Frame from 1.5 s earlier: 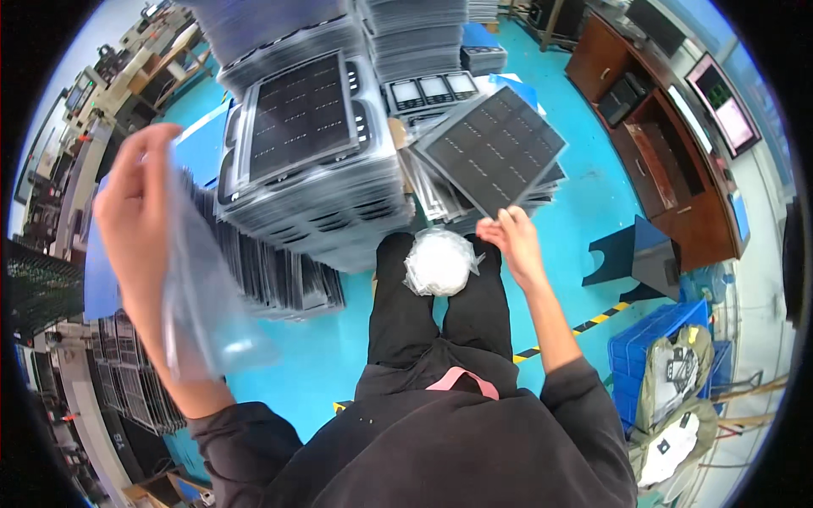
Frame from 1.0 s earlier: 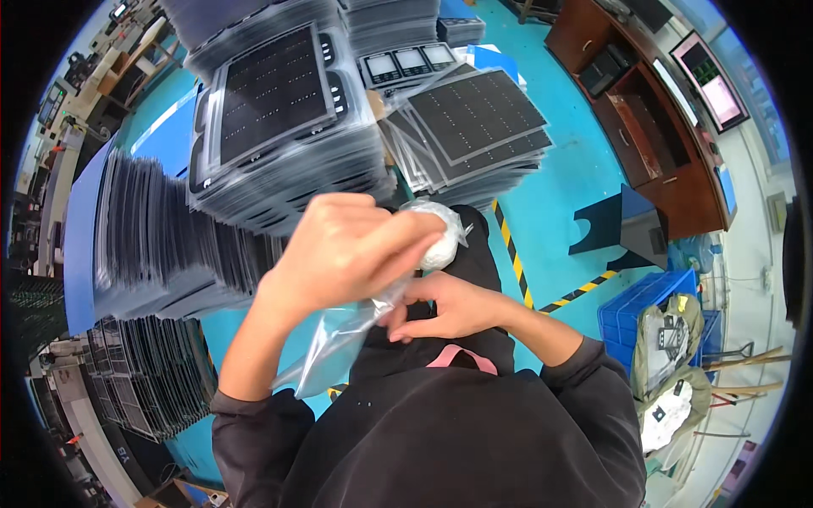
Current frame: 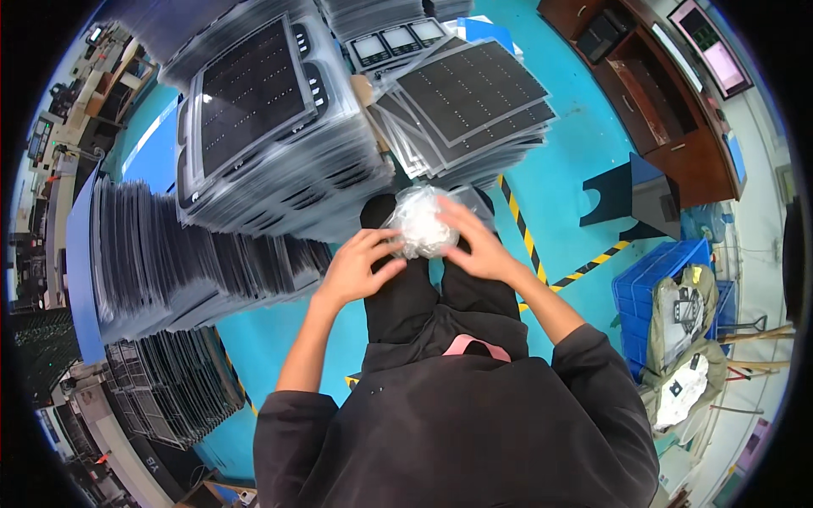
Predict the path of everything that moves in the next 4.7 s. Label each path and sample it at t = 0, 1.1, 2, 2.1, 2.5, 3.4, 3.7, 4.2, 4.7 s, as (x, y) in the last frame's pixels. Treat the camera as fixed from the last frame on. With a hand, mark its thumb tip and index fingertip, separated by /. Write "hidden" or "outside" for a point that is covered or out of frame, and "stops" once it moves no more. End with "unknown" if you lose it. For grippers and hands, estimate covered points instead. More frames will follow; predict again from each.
ball of crumpled plastic film: (424, 221) (424, 228) (438, 226) (440, 226) (443, 234) (464, 228) (457, 228) (460, 222) (472, 243)
left hand: (396, 258)/(394, 246) (449, 246)/(402, 201) (453, 212)/(414, 181) (452, 207)/(423, 194) (439, 208)/(429, 214) (465, 204)/(449, 211) (438, 204)/(440, 201) (463, 198)/(456, 201) (476, 253)/(456, 214)
right hand: (448, 246)/(442, 209) (446, 194)/(423, 205) (445, 204)/(439, 194) (447, 199)/(442, 202) (446, 203)/(443, 205) (471, 202)/(469, 202) (450, 234)/(458, 198) (475, 196)/(466, 198) (493, 203)/(460, 198)

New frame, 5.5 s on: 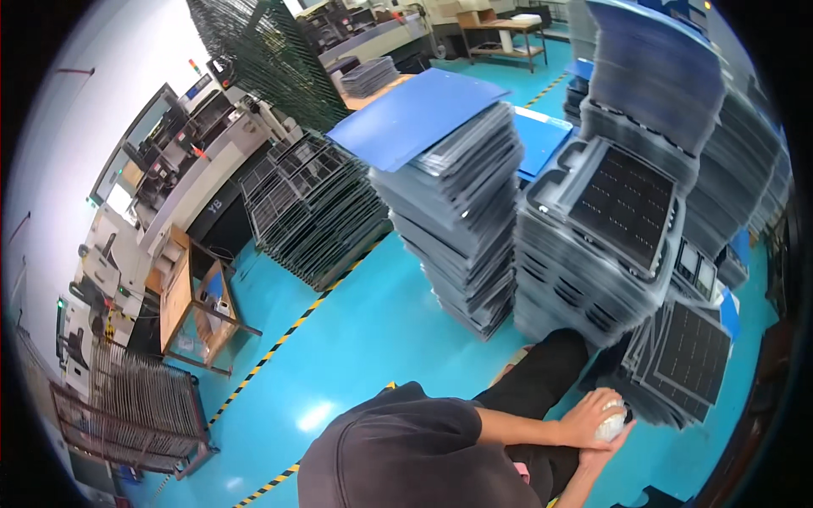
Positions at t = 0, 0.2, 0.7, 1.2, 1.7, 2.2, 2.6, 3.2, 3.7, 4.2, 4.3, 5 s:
ball of crumpled plastic film: (610, 420) (616, 422) (608, 411) (601, 408) (595, 406) (583, 401) (577, 405) (577, 403) (581, 401) (587, 402) stops
left hand: (610, 442)/(624, 407) (614, 437)/(623, 412) (596, 442)/(626, 402) (589, 404)/(607, 394) (586, 409)/(603, 398) (566, 423)/(598, 386) (568, 344)/(574, 329) (636, 272)/(648, 234) (637, 270)/(651, 238) (642, 274)/(653, 241) stops
right hand: (633, 419)/(619, 402) (625, 427)/(621, 407) (627, 404)/(614, 389) (609, 382)/(593, 380) (608, 389)/(592, 386) (607, 388)/(603, 384) (587, 398)/(606, 386) (600, 400)/(610, 392) (607, 396)/(608, 390) (612, 394)/(611, 389) (614, 394)/(613, 388) (626, 398)/(621, 387)

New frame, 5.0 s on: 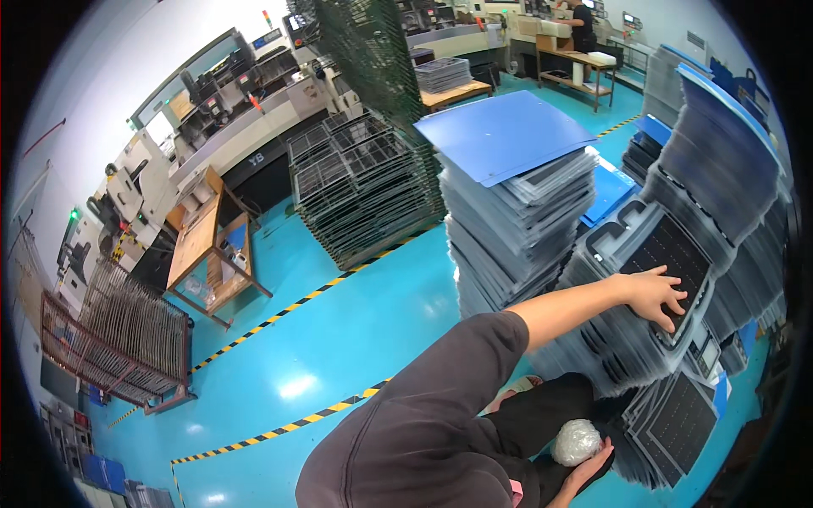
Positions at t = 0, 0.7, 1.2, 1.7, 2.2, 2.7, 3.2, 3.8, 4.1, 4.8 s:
ball of crumpled plastic film: (577, 442) (573, 448) (572, 444) (591, 451) (591, 451) (591, 451) (591, 451) (591, 451) (591, 451) (581, 440)
black printed panel sheet: (664, 271) (664, 271) (672, 275) (671, 320) (652, 314) (560, 436) (689, 446) (681, 427) stops
clear plastic film: hidden hidden hidden hidden hidden (561, 323) (533, 344) (589, 430) (592, 439) (585, 433)
left hand: (668, 337)/(679, 319) (680, 311)/(674, 305) (668, 328)/(668, 319) (673, 356)/(670, 351) (618, 365)/(618, 362) (546, 165)/(550, 178) (577, 225)/(585, 228) (628, 403)/(638, 401) (568, 428)/(578, 427) (561, 454)/(585, 424)
right hand: (611, 449)/(608, 438) (606, 463)/(602, 450) (604, 458)/(600, 446) (643, 430)/(645, 411) (610, 395)/(604, 394) (550, 491)/(547, 482) (644, 477)/(646, 465) (588, 448)/(596, 442) (586, 463)/(595, 456) (589, 430)/(602, 427)

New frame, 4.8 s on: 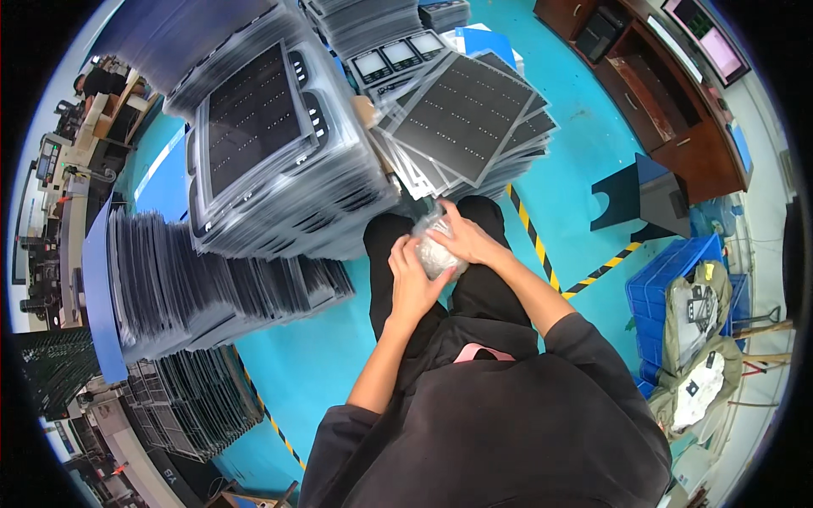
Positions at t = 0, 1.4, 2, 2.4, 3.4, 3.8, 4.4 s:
ball of crumpled plastic film: (438, 248) (456, 249) (442, 259) (437, 262) (442, 268) stops
left hand: (452, 269)/(420, 239) (475, 264)/(450, 233) (386, 223)/(387, 217) (309, 134)/(286, 98) (306, 121)/(306, 101) stops
right hand: (432, 230)/(438, 207) (449, 206)/(442, 225) (446, 218)/(438, 221) (447, 226)/(466, 235) (383, 224)/(404, 226) (384, 225)/(402, 227) (391, 230)/(409, 231)

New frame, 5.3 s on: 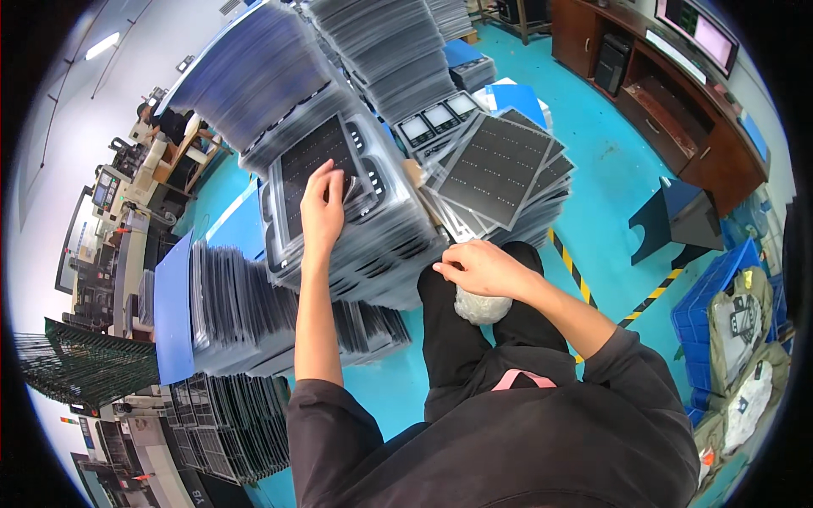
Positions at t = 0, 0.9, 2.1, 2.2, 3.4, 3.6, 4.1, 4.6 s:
black printed panel sheet: (318, 175) (319, 206) (490, 202) (490, 202) (487, 184) (486, 188) (485, 178) (494, 172)
clear plastic film: hidden hidden (395, 333) (406, 337) (467, 137) (478, 150) (475, 122) (492, 103)
left hand: (342, 179)/(342, 179) (317, 247)/(310, 250) (398, 272)/(393, 267) (410, 275)/(404, 271) (431, 261)/(419, 235) (496, 247)/(484, 216) (497, 224)/(481, 199) unknown
right hand: (438, 269)/(455, 271) (393, 277)/(403, 287) (457, 327)/(443, 269) (453, 336)/(437, 282) (503, 135)/(502, 129) (498, 141)/(498, 139) (503, 129)/(504, 105) (515, 108)/(510, 102)

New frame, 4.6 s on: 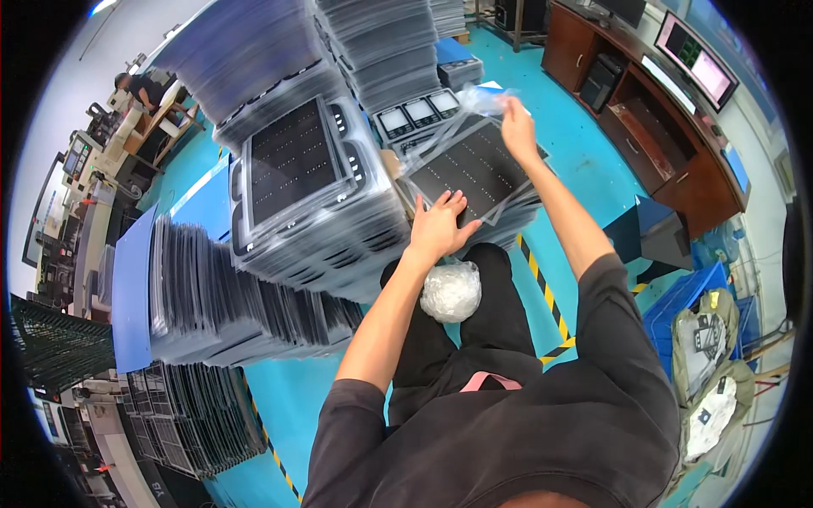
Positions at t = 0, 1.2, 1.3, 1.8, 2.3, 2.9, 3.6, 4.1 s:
clear plastic film: (480, 103) (522, 153) (527, 193) (522, 298) (518, 284) (463, 282) hidden hidden
right hand: (502, 111)/(498, 105) (531, 157)/(521, 147) (538, 203)/(531, 191) (532, 300)/(528, 299) (524, 288)/(524, 286) (472, 299)/(469, 279) (459, 273)/(463, 255) (473, 271)/(471, 267)

